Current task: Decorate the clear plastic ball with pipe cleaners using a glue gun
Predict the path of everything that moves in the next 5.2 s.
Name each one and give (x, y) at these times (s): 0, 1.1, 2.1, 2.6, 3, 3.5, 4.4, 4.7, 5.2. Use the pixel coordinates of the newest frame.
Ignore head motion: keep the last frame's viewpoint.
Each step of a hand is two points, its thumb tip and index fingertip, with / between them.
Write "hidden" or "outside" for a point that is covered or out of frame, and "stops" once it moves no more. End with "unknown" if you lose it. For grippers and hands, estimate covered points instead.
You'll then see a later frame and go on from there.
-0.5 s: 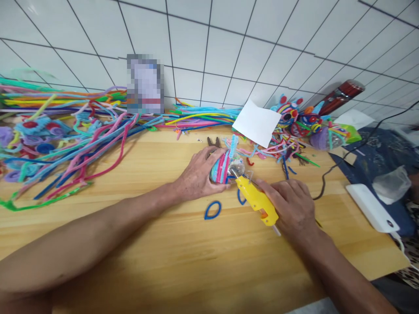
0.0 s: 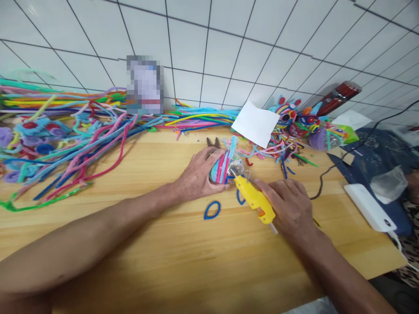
yellow hot glue gun: (255, 199) (256, 200) (259, 200) (271, 197) (264, 198) stops
right hand: (260, 195)/(255, 181) (261, 197)/(255, 181) (262, 196)/(254, 180) (269, 195)/(261, 183) (257, 199)/(254, 194) (256, 199)/(256, 198) (257, 198)/(259, 201) stops

